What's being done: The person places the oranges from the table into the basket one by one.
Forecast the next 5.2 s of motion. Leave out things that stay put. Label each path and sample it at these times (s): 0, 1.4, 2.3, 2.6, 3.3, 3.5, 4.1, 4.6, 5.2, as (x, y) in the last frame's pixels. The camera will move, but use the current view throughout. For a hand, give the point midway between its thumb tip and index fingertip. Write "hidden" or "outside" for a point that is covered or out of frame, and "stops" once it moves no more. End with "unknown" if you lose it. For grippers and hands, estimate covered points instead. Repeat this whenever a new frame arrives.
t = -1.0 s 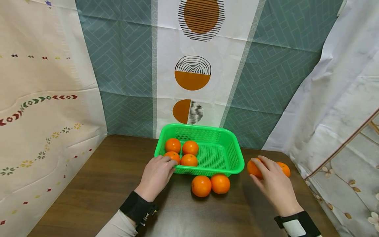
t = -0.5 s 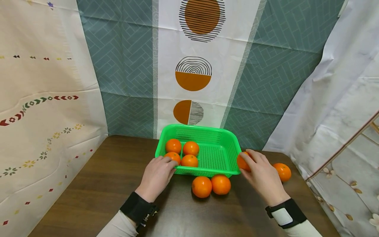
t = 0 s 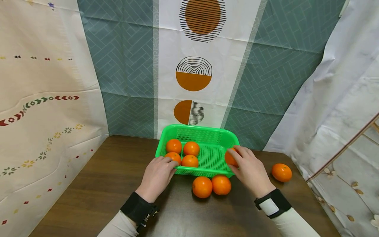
orange: (233, 157) (210, 161) (206, 163) stops
right hand: (227, 159) (204, 159) (201, 161) (201, 161) (201, 160) (201, 160) (204, 157) (210, 155) (223, 155)

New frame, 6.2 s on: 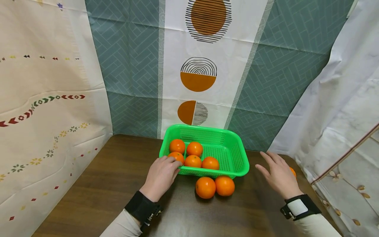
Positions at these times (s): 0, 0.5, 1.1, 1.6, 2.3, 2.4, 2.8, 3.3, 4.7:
orange: (290, 173) (290, 173) (290, 173) (290, 173) (284, 172) (284, 173) (283, 172) (283, 172) (279, 169)
right hand: (258, 161) (269, 163) (277, 167) (279, 168) (279, 170) (280, 170) (280, 170) (280, 170) (274, 166)

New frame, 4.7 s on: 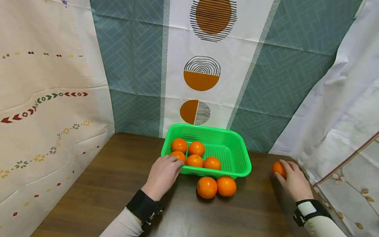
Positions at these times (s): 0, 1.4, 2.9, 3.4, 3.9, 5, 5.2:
orange: (282, 170) (259, 157) (233, 159) (230, 162) (230, 164) stops
right hand: (277, 168) (255, 156) (227, 159) (224, 160) (224, 163) stops

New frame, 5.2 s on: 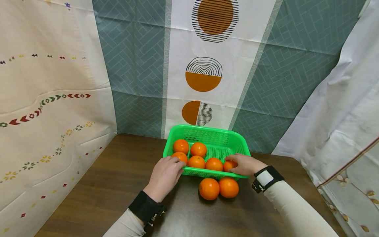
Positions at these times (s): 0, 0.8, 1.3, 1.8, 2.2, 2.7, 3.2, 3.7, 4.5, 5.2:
right hand: (225, 167) (225, 167) (224, 167) (224, 162) (225, 161) (226, 170) (225, 181) (225, 185) (222, 193) (223, 194)

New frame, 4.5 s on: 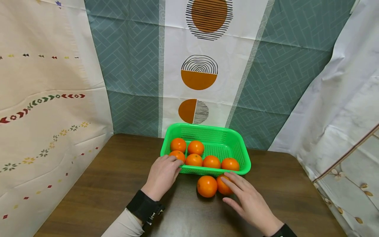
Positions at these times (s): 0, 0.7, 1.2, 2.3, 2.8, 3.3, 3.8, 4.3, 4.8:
orange: (226, 184) (226, 184) (226, 186) (230, 192) (230, 192) (231, 192) (229, 194) (228, 191) (228, 181)
right hand: (220, 190) (220, 192) (220, 192) (221, 195) (222, 196) (223, 195) (221, 198) (220, 195) (219, 184)

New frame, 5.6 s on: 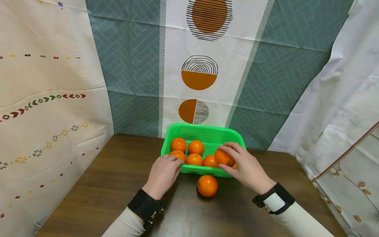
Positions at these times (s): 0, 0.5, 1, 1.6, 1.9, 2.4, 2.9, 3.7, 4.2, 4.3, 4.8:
orange: (225, 157) (221, 147) (218, 145) (217, 146) (216, 147) (214, 147) (214, 147) (211, 150) stops
right hand: (217, 158) (213, 148) (211, 144) (210, 144) (209, 145) stops

